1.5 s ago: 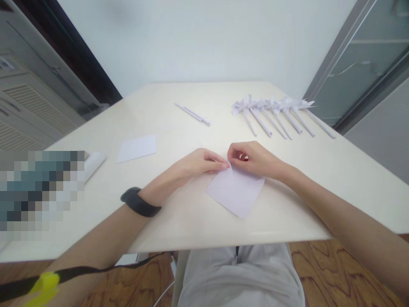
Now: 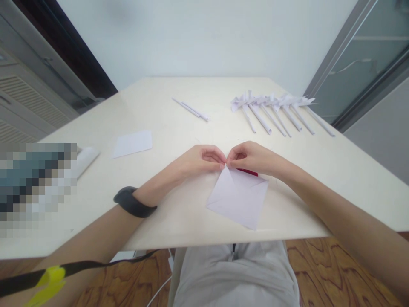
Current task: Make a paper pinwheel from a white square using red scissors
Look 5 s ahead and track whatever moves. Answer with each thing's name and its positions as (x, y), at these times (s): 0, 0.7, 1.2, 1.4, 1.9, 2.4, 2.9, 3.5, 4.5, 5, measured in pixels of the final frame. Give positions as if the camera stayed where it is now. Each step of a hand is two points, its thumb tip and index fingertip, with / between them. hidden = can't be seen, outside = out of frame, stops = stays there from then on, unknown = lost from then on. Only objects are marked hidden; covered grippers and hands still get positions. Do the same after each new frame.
white paper square with diagonal cuts: (238, 196) (236, 195) (235, 194) (234, 194) (235, 193) (236, 192) (235, 191) (234, 191) stops
left hand: (224, 168)/(227, 165) (224, 165)/(226, 162) (226, 162)/(227, 161) (226, 162)/(228, 160) (226, 161)/(227, 159) stops
right hand: (232, 165)/(232, 170) (232, 165)/(232, 171) (231, 166)/(237, 171) (230, 166)/(237, 170) (231, 167)/(238, 170) (232, 166)/(242, 170) (233, 165)/(235, 169) (231, 165)/(232, 169) (233, 165)/(233, 168) (232, 164)/(230, 166)

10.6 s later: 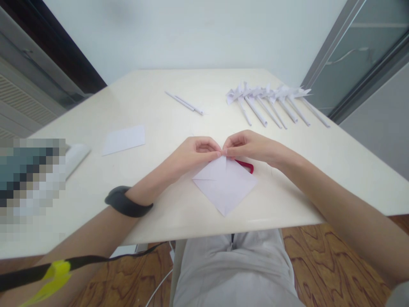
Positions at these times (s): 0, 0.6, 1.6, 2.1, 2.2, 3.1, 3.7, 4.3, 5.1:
white paper square with diagonal cuts: (225, 182) (225, 179) (224, 178) (222, 179) (222, 179) (223, 180) (224, 180) (225, 181) (225, 171)
right hand: (225, 156)/(228, 160) (224, 151)/(228, 157) (226, 151)/(227, 156) (225, 153)/(226, 157) (225, 152)/(227, 157) (225, 153)/(228, 157) (224, 155)/(228, 159) (227, 151)/(231, 157) (227, 151)/(226, 151)

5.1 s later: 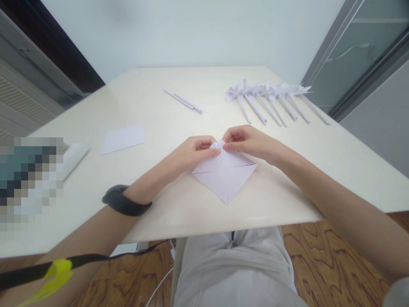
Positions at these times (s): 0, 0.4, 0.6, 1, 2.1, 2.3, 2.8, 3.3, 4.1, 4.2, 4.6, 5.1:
white paper square with diagonal cuts: (224, 170) (225, 172) (225, 172) (222, 175) (218, 168) (215, 164) (213, 159) (221, 166) (224, 171) (223, 170) (220, 171) (219, 171)
left hand: (221, 150)/(218, 156) (222, 152)/(219, 156) (222, 152)/(222, 157) (220, 154)/(219, 160) (217, 147)/(214, 154) (213, 144)/(212, 150) (216, 146)/(214, 145) (218, 147)/(215, 147) (222, 156)/(225, 150) stops

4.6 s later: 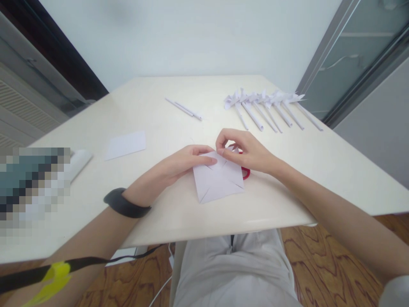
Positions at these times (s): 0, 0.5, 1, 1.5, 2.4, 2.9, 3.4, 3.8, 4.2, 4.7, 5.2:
left hand: (219, 161)/(223, 157) (218, 161)/(223, 157) (219, 164)/(223, 164) (219, 164)/(221, 165) (216, 163)/(221, 163) (217, 160)/(223, 158) (217, 163)/(220, 159) (216, 162)/(218, 158) (216, 160)/(217, 158) (216, 161)/(216, 159) (214, 168)/(217, 163)
right hand: (223, 152)/(222, 156) (224, 154)/(220, 157) (224, 160)/(218, 164) (226, 161)/(218, 165) (223, 164)/(215, 166) (222, 159)/(218, 161) (228, 153)/(222, 150) (228, 155)/(221, 150) (228, 155)/(223, 146) (230, 145)/(228, 142) (230, 144)/(228, 144)

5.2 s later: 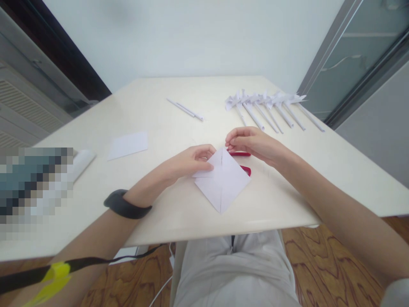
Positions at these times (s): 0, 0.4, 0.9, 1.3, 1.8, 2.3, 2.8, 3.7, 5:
white paper square with diagonal cuts: (222, 178) (217, 180) (217, 176) (216, 176) (216, 178) (217, 178) (220, 188) (220, 185) (216, 185)
left hand: (215, 169)/(219, 163) (220, 159)/(217, 168) (220, 159)/(221, 160) (221, 153)/(219, 160) (221, 157)/(219, 162) stops
right hand: (231, 144)/(229, 144) (229, 148)/(226, 148) (225, 151)/(223, 156) (225, 154)/(222, 156) (225, 159)/(222, 159) (226, 157)/(222, 159) (224, 157)/(223, 159) (224, 156)/(225, 158) (222, 162)/(224, 160)

